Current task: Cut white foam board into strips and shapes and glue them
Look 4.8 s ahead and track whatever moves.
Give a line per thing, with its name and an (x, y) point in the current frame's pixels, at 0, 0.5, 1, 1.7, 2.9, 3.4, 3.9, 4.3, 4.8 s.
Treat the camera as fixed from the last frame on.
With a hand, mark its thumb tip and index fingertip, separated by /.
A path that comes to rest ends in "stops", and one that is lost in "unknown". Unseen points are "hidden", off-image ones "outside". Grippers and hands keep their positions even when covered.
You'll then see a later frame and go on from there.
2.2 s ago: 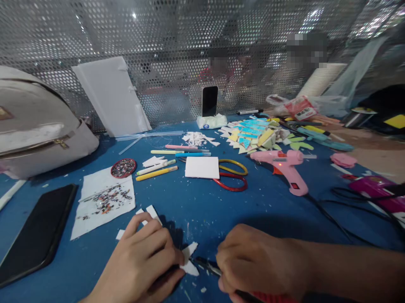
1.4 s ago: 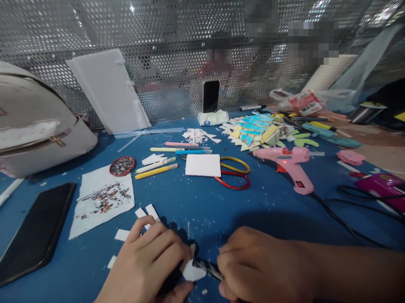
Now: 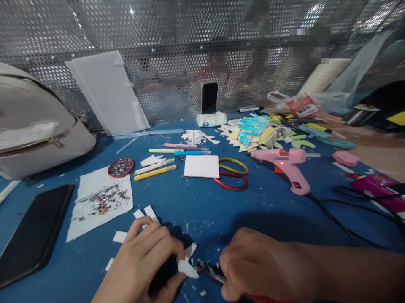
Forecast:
red utility knife: (253, 296) (245, 301) (266, 290) (247, 293) (266, 293) (282, 276) (273, 275) (278, 279) (279, 273)
left hand: (176, 258)/(180, 262) (176, 262)/(180, 265) (173, 255)/(181, 258) (170, 243)/(189, 246) (189, 277)/(186, 251) (186, 266)/(193, 258) (187, 265)/(195, 261) (180, 262)/(187, 254) (181, 261)/(189, 255)
right hand: outside outside (242, 294)/(243, 302) outside/(260, 302) outside (242, 271)/(235, 272) (235, 266)/(233, 277) (237, 270)/(235, 279) (239, 272)/(228, 269)

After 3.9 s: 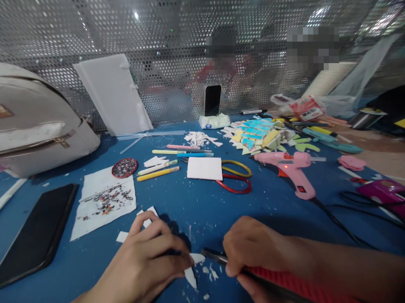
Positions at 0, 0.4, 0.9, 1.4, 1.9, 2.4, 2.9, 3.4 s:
red utility knife: (278, 281) (284, 285) (285, 279) (260, 293) (268, 299) (264, 296) (273, 294) (270, 275)
V-shaped white foam piece: (190, 265) (187, 263) (188, 265) (188, 264) (188, 269) (188, 265) (186, 262) (172, 225)
left hand: (190, 267)/(198, 264) (183, 265)/(191, 256) (185, 263)/(192, 258) (187, 263)/(195, 262) (177, 265)/(192, 271) (181, 264)/(192, 268) (181, 258)/(181, 266) (165, 223)/(168, 221)
right hand: (239, 271)/(237, 282) (241, 275)/(239, 283) (243, 277)/(232, 273) outside (243, 301)/outside outside (245, 287)/(240, 296) (229, 264)/(225, 258)

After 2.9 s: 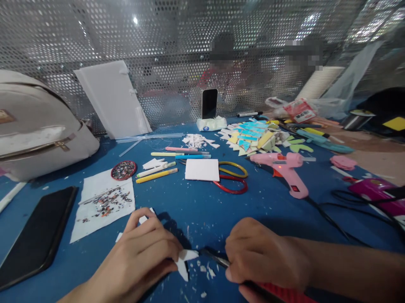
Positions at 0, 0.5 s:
red utility knife: (266, 287) (263, 270)
V-shaped white foam piece: (184, 260) (170, 225)
left hand: (179, 256)/(179, 264) (163, 223)/(166, 220)
right hand: (240, 282)/(234, 290) (225, 261)/(221, 254)

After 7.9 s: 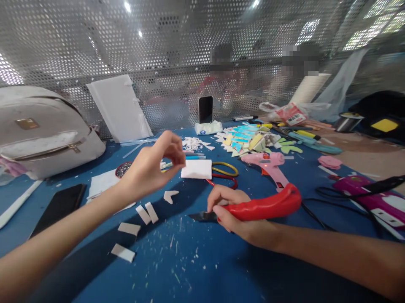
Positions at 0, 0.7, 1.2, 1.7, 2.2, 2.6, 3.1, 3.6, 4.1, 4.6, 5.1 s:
red utility knife: (250, 210) (255, 229) (252, 218) (245, 205) stops
bunch of tiny white foam scraps: (182, 160) (194, 135) hidden hidden hidden hidden hidden hidden hidden hidden hidden
left hand: (184, 166)/(183, 154) (201, 135)/(200, 130) (194, 152)/(191, 153) (195, 261)/(204, 260) (194, 251)/(197, 261) (195, 251)/(200, 261) (201, 258)/(208, 266) (205, 258)/(209, 267) (200, 252)/(204, 262) (207, 250)/(207, 264) (220, 254)/(218, 267)
right hand: (210, 207)/(212, 212) (213, 228)/(212, 230) (210, 214)/(212, 219) (208, 200)/(212, 209) (208, 203)/(212, 211) stops

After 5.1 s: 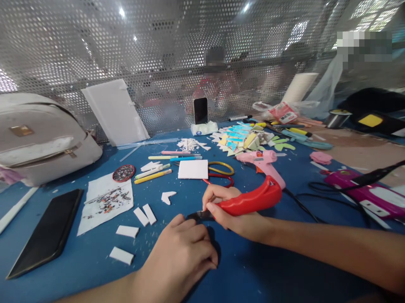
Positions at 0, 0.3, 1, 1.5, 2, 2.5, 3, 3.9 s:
red utility knife: (239, 205) (239, 205) (238, 205) (237, 204) (251, 223) (257, 232) (256, 236) (243, 207)
left hand: (217, 251)/(216, 264) (219, 246)/(215, 257) (184, 153)/(183, 147) (144, 208)/(151, 203) (196, 232)/(191, 238) (188, 138)/(190, 134) (157, 161)/(157, 155) (153, 165)/(156, 167)
right hand: (205, 205)/(209, 210) (204, 205)/(208, 211) (204, 205)/(208, 212) (203, 204)/(206, 209) (212, 224)/(209, 228) (217, 229)/(211, 231) (216, 233)/(208, 235) (203, 209)/(198, 201)

